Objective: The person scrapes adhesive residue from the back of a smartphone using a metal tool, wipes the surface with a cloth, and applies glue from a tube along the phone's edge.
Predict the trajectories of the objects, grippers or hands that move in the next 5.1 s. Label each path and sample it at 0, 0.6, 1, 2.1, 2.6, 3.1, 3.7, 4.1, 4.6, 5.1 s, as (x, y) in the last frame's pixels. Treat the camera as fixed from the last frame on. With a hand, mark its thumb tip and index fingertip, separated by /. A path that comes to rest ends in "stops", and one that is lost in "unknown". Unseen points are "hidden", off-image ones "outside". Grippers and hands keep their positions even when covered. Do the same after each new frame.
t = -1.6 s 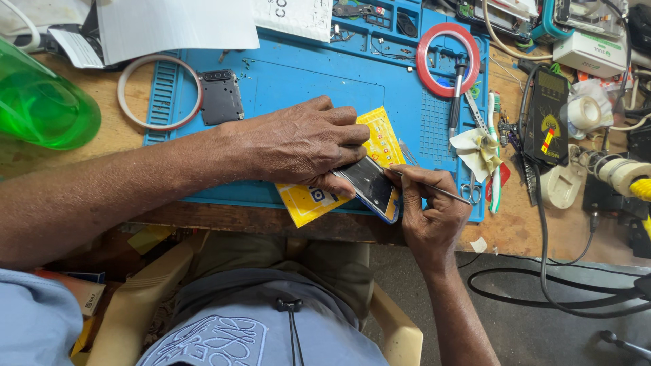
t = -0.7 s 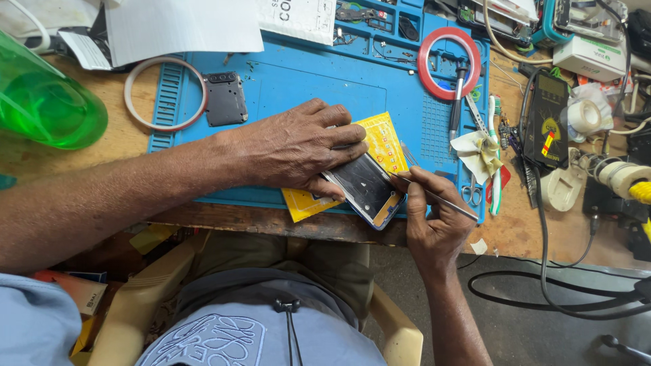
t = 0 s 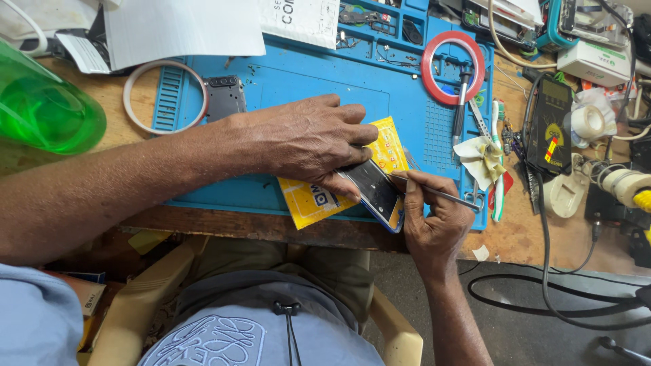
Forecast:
opened smartphone with blue frame: (360, 182) (361, 181) (362, 182) (351, 174) (351, 173) (351, 174) (354, 178) (352, 172) (355, 164) (346, 152)
thin metal scraping tool: (433, 191) (432, 191) (428, 191) (419, 193) (416, 196) (435, 193) hidden hidden hidden (388, 220)
left hand: (355, 207)/(352, 159) (354, 207)/(348, 160) (354, 208)/(345, 162) (317, 200)/(344, 112) (322, 158)/(331, 113) (318, 118)/(325, 112) (335, 201)/(369, 140) (336, 186)/(364, 138) (337, 181)/(357, 129) (335, 176)/(354, 121)
right hand: (409, 181)/(409, 174) (408, 180)/(407, 173) (405, 180)/(405, 173) (398, 182)/(401, 172) (393, 184)/(400, 174) (405, 177)/(407, 171) (380, 216)/(406, 176) (362, 221)/(400, 175) (366, 220)/(398, 173) (370, 218)/(402, 173)

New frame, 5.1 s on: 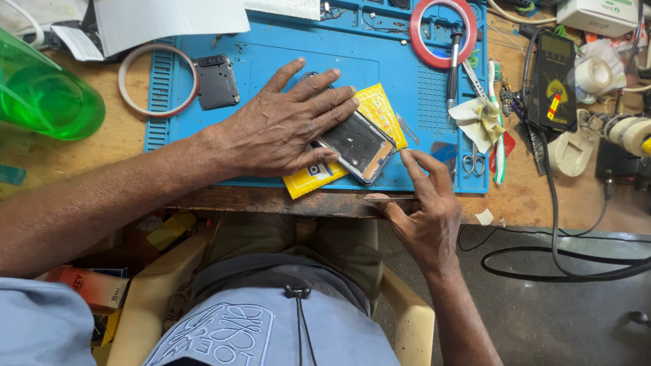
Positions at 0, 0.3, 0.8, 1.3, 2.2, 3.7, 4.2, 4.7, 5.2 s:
opened smartphone with blue frame: (346, 133) (349, 134) (350, 139) (348, 132) (344, 142) (355, 144) stops
thin metal scraping tool: (392, 199) (399, 199) (396, 196) (391, 215) (382, 232) (456, 158) (434, 139) (424, 143) (420, 148)
left hand: (336, 158)/(352, 102) (334, 156)/(349, 101) (341, 169)/(362, 115) (344, 167)/(372, 129) (351, 170)/(373, 123) (351, 178)/(365, 124) (356, 182)/(356, 129) (356, 183)/(354, 134) (356, 186)/(349, 138)
right hand: (375, 199)/(403, 150) (371, 194)/(404, 149) (374, 189)/(398, 143) (367, 202)/(381, 173) (363, 206)/(369, 176) (438, 135)/(418, 136) (397, 139)/(400, 131) (389, 139)/(394, 136) (387, 141)/(391, 139)

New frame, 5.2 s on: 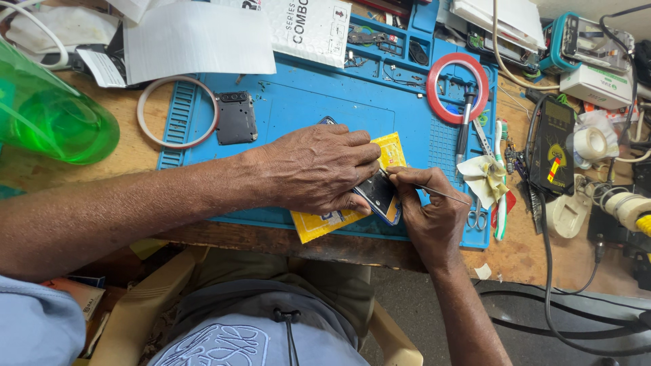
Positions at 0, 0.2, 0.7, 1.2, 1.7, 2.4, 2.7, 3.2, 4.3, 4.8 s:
thin metal scraping tool: (427, 188) (421, 183) (427, 185) (423, 182) (425, 180) (422, 176) (422, 179) (433, 179) (417, 170) (417, 171)
left hand: (365, 221)/(360, 172) (366, 221)/(364, 171) (365, 220)/(353, 167) (367, 220)/(345, 167) (367, 220)/(351, 168) (366, 218)/(349, 168) (366, 218)/(351, 166) (366, 217)/(352, 165) (361, 215)/(348, 168) (361, 214)/(347, 169)
right hand: (396, 178)/(400, 177) (394, 174)/(396, 173) (396, 174)/(400, 174) (392, 173)/(397, 173) (392, 169)/(398, 169) (388, 169)/(397, 168) (389, 170)/(397, 169) (395, 166)/(401, 168) (381, 163)/(388, 164) (383, 163)/(390, 164)

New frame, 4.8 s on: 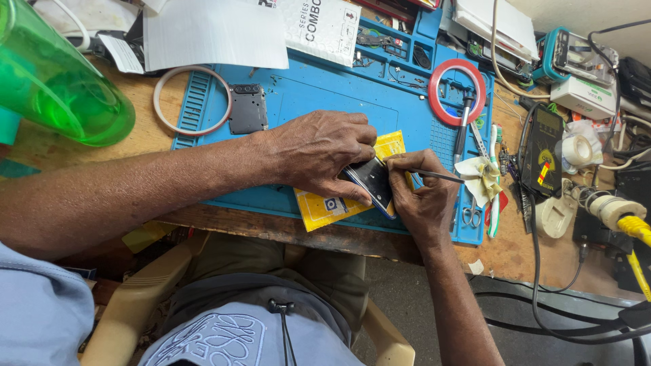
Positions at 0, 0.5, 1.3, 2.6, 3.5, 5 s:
left hand: (368, 210)/(355, 167) (368, 210)/(358, 167) (363, 212)/(365, 160) (362, 210)/(350, 156) (362, 208)/(348, 155) (363, 210)/(368, 155)

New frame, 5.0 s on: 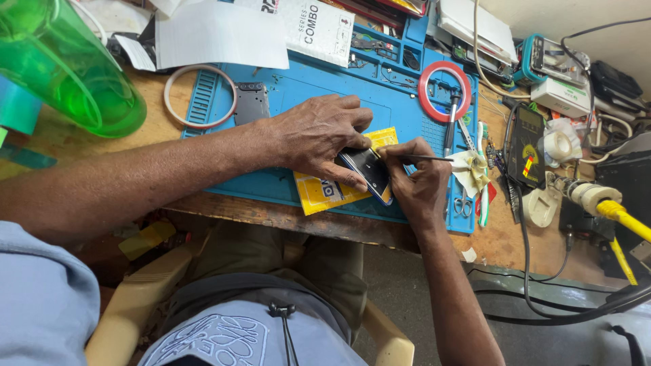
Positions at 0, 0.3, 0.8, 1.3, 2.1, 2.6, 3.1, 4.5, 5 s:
thin metal scraping tool: (412, 157) (414, 157) (427, 160) (424, 161) (432, 165) (428, 170) (416, 136) stops
crumpled pale yellow cloth: (470, 171) (470, 171) (470, 171) (470, 171) (470, 171) (470, 171) (460, 170) (390, 171) (381, 146)
left hand: (361, 200)/(363, 150) (362, 198)/(364, 149) (365, 198)/(363, 149) (365, 196)/(362, 149) (362, 198)/(362, 150) (363, 197)/(361, 150) (347, 201)/(366, 151) (355, 197)/(374, 142) (357, 191)/(379, 142)
right hand: (386, 154)/(390, 156) (387, 155)/(391, 159) (391, 156)/(397, 158) (389, 157)/(394, 158) (395, 161)/(401, 163) (393, 163)/(398, 164) (475, 164)/(478, 154) (397, 170)/(398, 164) (393, 152)/(396, 150)

